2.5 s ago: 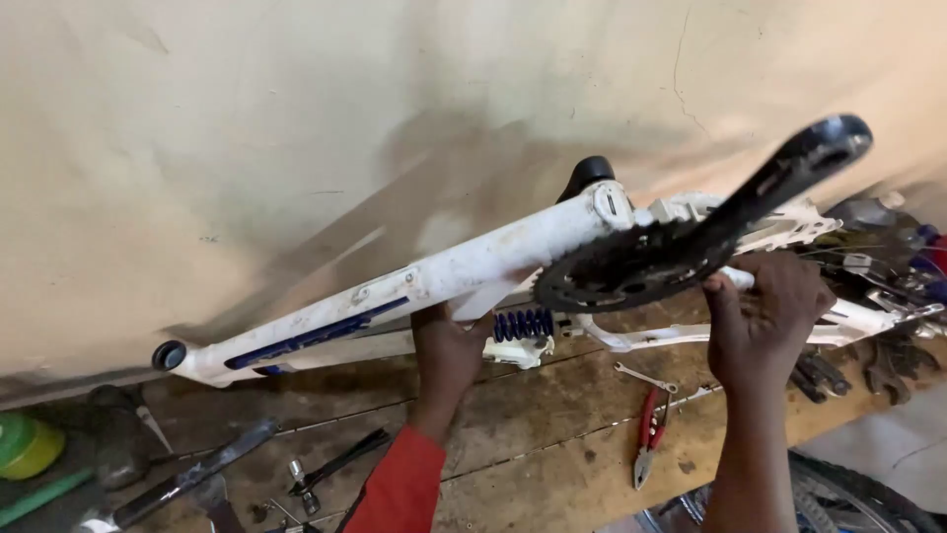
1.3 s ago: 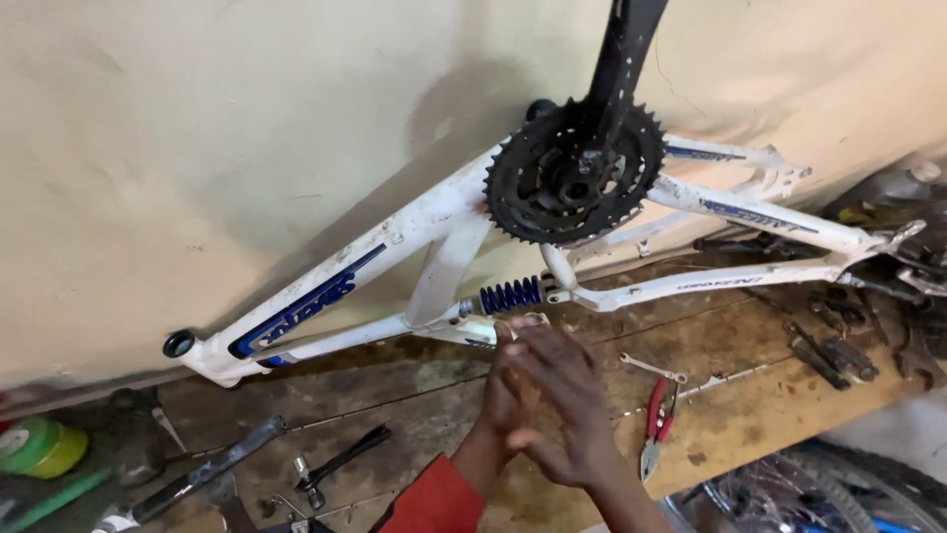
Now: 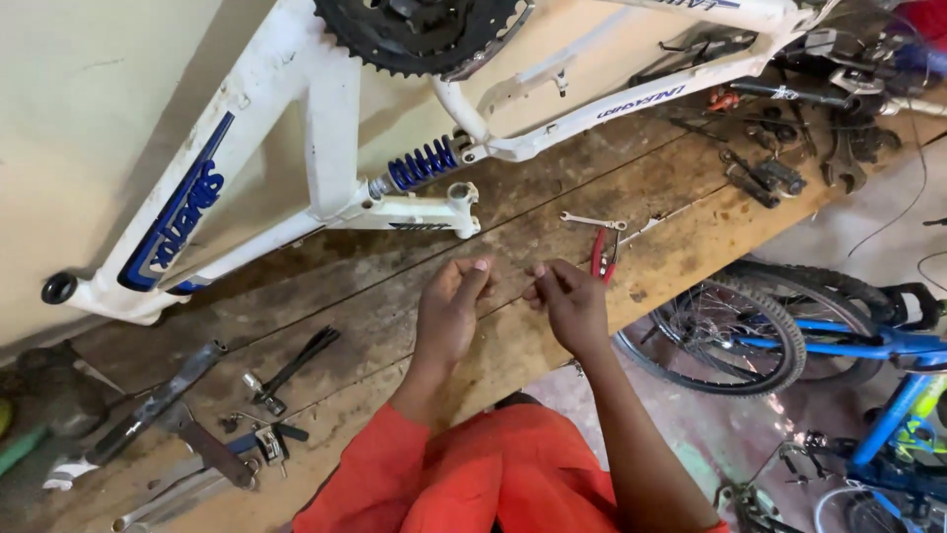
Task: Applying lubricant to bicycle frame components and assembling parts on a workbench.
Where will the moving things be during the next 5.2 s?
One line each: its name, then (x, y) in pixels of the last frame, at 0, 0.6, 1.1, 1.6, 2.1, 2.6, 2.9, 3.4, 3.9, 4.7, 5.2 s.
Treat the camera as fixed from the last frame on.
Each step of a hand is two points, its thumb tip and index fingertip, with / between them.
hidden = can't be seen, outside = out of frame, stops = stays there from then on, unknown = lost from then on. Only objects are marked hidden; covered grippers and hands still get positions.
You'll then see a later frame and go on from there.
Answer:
clear plastic lubricant bottle: hidden hidden hidden (880, 1) (880, 1) (880, 1) (880, 1) (880, 1) outside (752, 195) (662, 262)
blue bottle cap: hidden hidden hidden outside outside outside outside outside outside (822, 157) (720, 236)
left hand: (481, 260)/(491, 267) (584, 242)/(574, 245) (653, 240)/(642, 242) (745, 161)/(704, 159) outside/(907, 9) outside outside outside outside (765, 223)/(743, 192) (668, 293)/(644, 254)
right hand: (543, 267)/(528, 273) (636, 244)/(625, 246) (678, 237)/(669, 236) (779, 165)/(770, 168) outside outside outside outside outside (802, 159)/(807, 159) (706, 245)/(706, 238)

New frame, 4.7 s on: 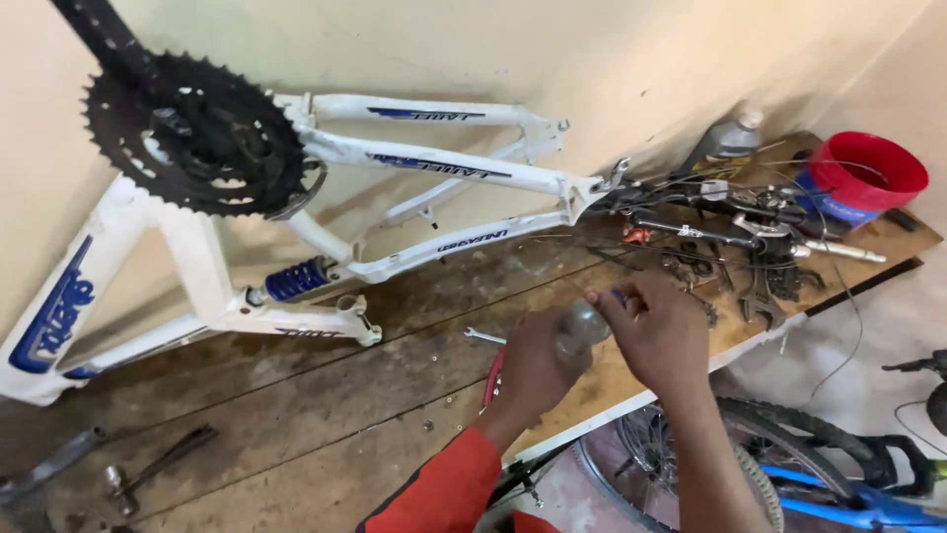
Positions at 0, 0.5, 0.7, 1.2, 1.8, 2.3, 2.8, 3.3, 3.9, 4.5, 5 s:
clear plastic lubricant bottle: (579, 329) (492, 389) (453, 396) (299, 393) (306, 429) (262, 432) (239, 421) (240, 423) (182, 398) (161, 374) (150, 366)
blue bottle cap: (620, 299) (513, 368) (468, 388) (274, 382) (276, 430) (208, 444) (169, 416) (199, 415) (250, 391) (256, 385) (257, 385)
left hand: (592, 358)/(574, 324) (505, 423)/(485, 378) (476, 425)/(456, 374) (294, 425)/(282, 375) (298, 465)/(291, 412) (252, 470)/(245, 419) (225, 455)/(220, 407) (229, 456)/(220, 408) (190, 428)/(185, 380) (173, 390)/(181, 350) (167, 373)/(179, 347)
right hand: (599, 299)/(615, 299) (496, 377)/(507, 369) (459, 395)/(460, 377) (289, 389)/(288, 384) (248, 436)/(262, 422) (203, 443)/(191, 439) (165, 430)/(161, 421) (196, 419)/(181, 403) (241, 405)/(255, 369) (248, 398)/(258, 369) (248, 397)/(256, 372)

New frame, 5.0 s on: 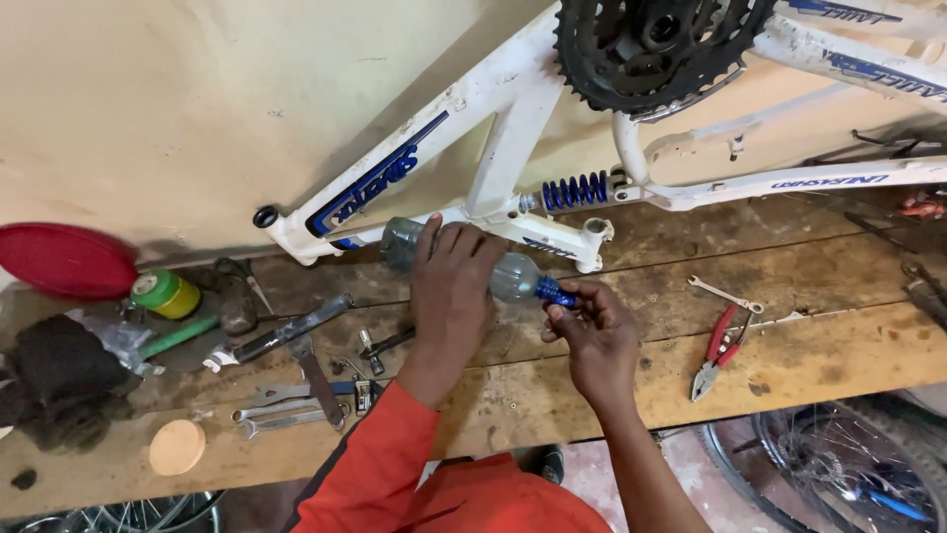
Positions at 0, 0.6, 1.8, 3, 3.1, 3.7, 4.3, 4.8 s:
clear plastic lubricant bottle: (462, 259) (460, 255) (464, 243) (509, 284) (511, 285) (510, 302) (433, 301) (307, 288)
blue bottle cap: (565, 299) (564, 299) (570, 296) (577, 288) (578, 289) (575, 291) (489, 284) (390, 271)
left hand: (484, 270)/(502, 248) (484, 263)/(502, 244) (490, 248)/(507, 233) (507, 305)/(512, 258) (514, 305)/(510, 260) (527, 322)/(515, 282) (465, 318)/(434, 284) (346, 300)/(308, 274)
right hand: (555, 309)/(562, 286) (556, 308)/(563, 288) (558, 305)/(566, 285) (570, 299)/(580, 276) (569, 300)/(577, 278) (568, 301)/(579, 278) (484, 295)/(492, 275) (385, 281)/(393, 260)

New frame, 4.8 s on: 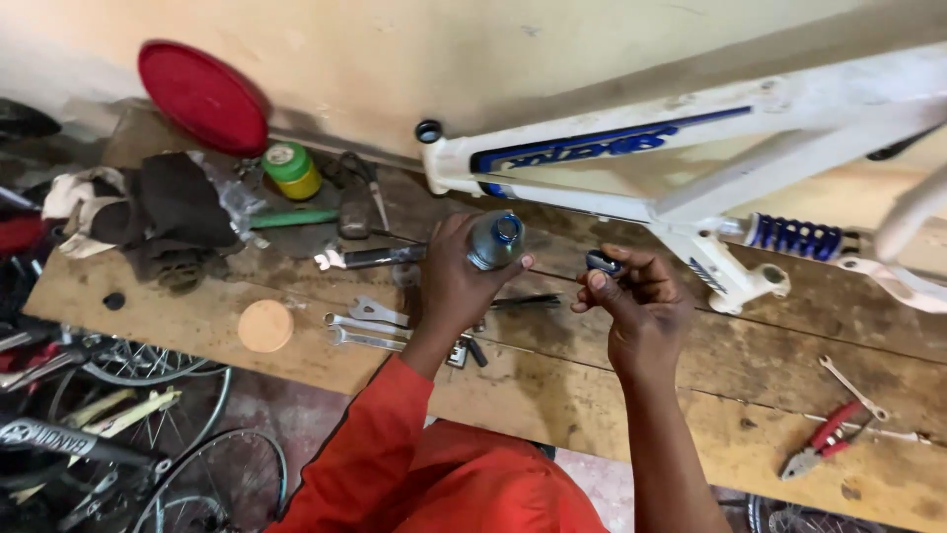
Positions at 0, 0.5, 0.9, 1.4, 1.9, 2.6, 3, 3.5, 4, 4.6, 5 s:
clear plastic lubricant bottle: (493, 241) (399, 244) (354, 246) (378, 267) (369, 303) (247, 251) (240, 253) stops
blue bottle cap: (602, 264) (490, 227) (422, 206) (443, 240) (450, 297) (320, 272) (310, 266) (332, 282) (461, 331) (734, 349) (832, 306)
left hand: (530, 271)/(498, 227) (427, 256)/(392, 222) (382, 249)/(343, 212) (411, 279)/(373, 237) (397, 334)/(358, 295) (263, 266)/(230, 243) (256, 261)/(224, 237) (252, 272)/(187, 239) (352, 332)/(299, 301) (696, 296)/(691, 262) (845, 196)/(894, 101)
right hand: (596, 273)/(607, 252) (482, 241)/(494, 215) (418, 217)/(424, 193) (436, 251)/(445, 225) (438, 310)/(450, 282) (307, 285)/(325, 260) (296, 276)/(314, 253) (319, 292)/(336, 269) (449, 339)/(469, 319) (724, 356)/(742, 338) (819, 315)/(839, 295)

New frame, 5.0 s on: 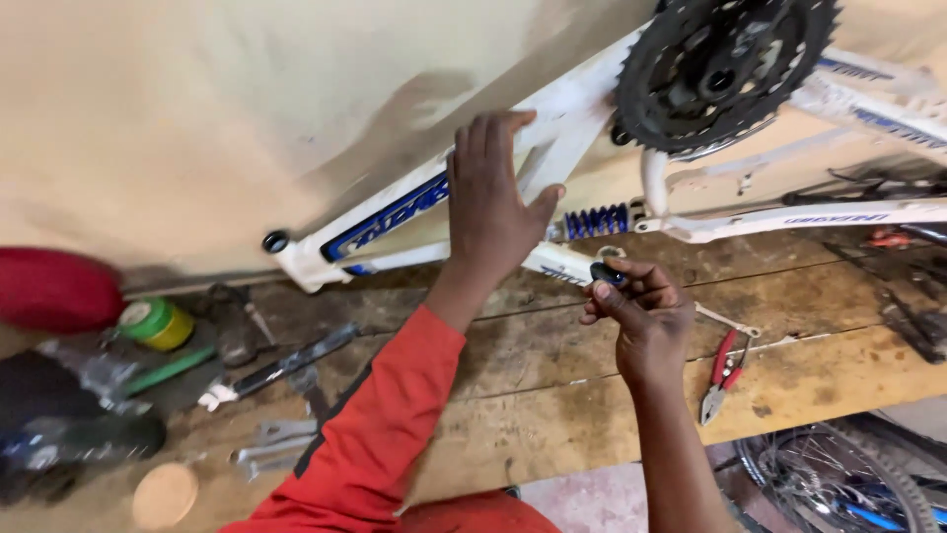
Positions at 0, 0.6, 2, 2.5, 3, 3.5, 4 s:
white bicycle frame with crankset: (577, 130) (578, 119) (603, 298) (605, 397) (610, 430) (621, 419) (628, 412)
blue bottle cap: (608, 274) (675, 262) (841, 527) outside outside outside outside
left hand: (560, 192)/(536, 122) (629, 119)/(600, 58) (622, 374)/(622, 357) (602, 450)/(625, 441) (604, 477)/(616, 468) (588, 476)/(605, 464) (584, 465)/(606, 451)
right hand: (601, 285)/(611, 263) (664, 270)/(674, 255) outside/(838, 518) outside outside outside outside

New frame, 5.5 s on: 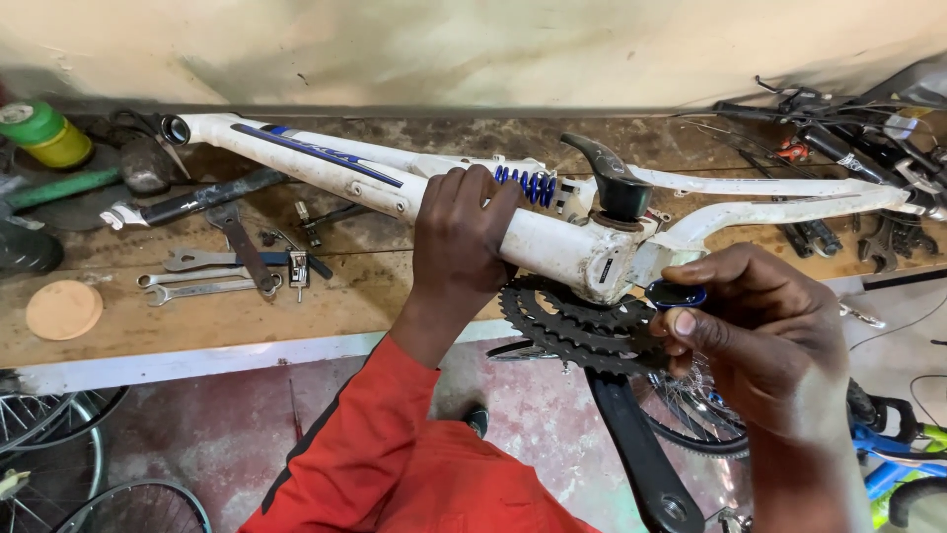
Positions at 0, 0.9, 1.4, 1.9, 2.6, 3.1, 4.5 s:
blue bottle cap: (676, 293) (688, 279) (689, 276) (690, 276) (691, 278) (690, 276) (683, 275)
right hand: (674, 319)/(678, 283) (687, 303)/(688, 266) (687, 299)/(691, 266) (687, 301)/(691, 268) (690, 301)/(691, 266) (688, 299)/(692, 266) (681, 299)/(683, 264)

